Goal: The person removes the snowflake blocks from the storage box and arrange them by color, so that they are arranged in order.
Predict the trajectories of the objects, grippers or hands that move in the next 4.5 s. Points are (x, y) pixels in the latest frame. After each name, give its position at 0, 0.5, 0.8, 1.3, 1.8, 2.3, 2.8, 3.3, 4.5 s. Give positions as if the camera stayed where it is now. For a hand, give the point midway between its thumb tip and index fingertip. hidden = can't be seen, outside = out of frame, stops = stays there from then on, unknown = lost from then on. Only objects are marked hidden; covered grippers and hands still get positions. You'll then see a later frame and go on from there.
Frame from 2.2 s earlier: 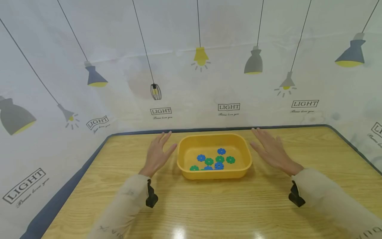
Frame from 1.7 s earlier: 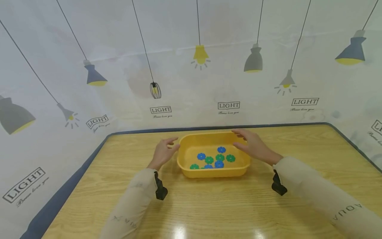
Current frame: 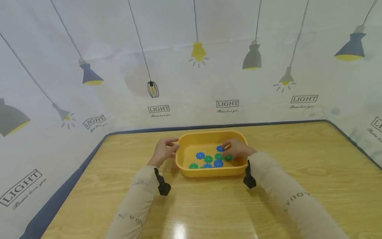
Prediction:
green snowflake block: (229, 158) (222, 157) (221, 157) (222, 157) (222, 152) (219, 159) (207, 176) (193, 190) (186, 192)
right hand: (221, 149) (220, 154) (220, 155) (221, 153) (220, 149) (218, 154) (205, 170) (192, 184) (186, 185)

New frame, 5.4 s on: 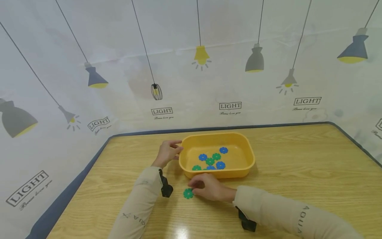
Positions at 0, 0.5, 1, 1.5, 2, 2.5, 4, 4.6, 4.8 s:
right hand: (191, 186) (207, 186) (213, 158) (217, 147) (213, 147) (212, 152) (215, 155) (212, 154) (211, 154)

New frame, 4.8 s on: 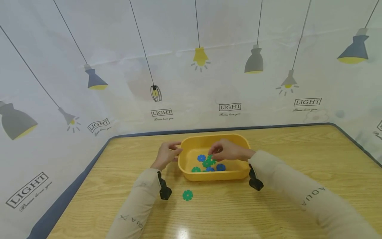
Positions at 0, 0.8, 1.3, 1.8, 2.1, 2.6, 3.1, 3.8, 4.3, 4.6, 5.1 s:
green snowflake block: (211, 161) (211, 171) (209, 188) (203, 195) stops
right hand: (210, 155) (211, 166) (209, 182) (202, 189) (201, 189) (201, 189) (200, 188) (209, 179) (206, 158) (204, 153) (202, 152)

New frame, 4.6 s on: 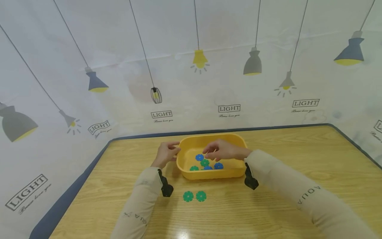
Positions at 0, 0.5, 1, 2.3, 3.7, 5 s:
green snowflake block: (205, 163) (205, 163) (205, 163) (204, 163) (213, 162) (221, 173)
right hand: (204, 153) (203, 153) (202, 159) (205, 161) (211, 158) (220, 168)

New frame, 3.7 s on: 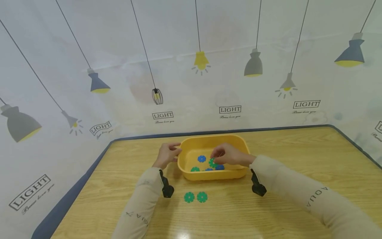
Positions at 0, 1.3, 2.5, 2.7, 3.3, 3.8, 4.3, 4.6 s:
green snowflake block: (214, 163) (222, 174) (218, 195) (216, 196) stops
right hand: (212, 159) (221, 169) (216, 188) (215, 189) (213, 190) (213, 190) (216, 188) (218, 183)

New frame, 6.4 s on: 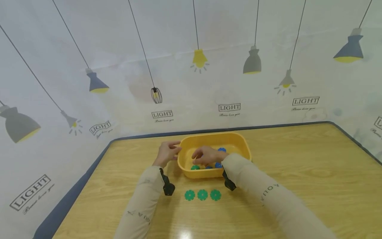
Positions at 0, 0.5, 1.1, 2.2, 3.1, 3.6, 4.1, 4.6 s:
green snowflake block: (195, 168) (195, 168) (195, 168) (203, 167) (225, 162) (228, 178) (231, 194) (230, 193)
right hand: (193, 159) (195, 163) (194, 166) (202, 162) (223, 157) (226, 172) (228, 186) (226, 187)

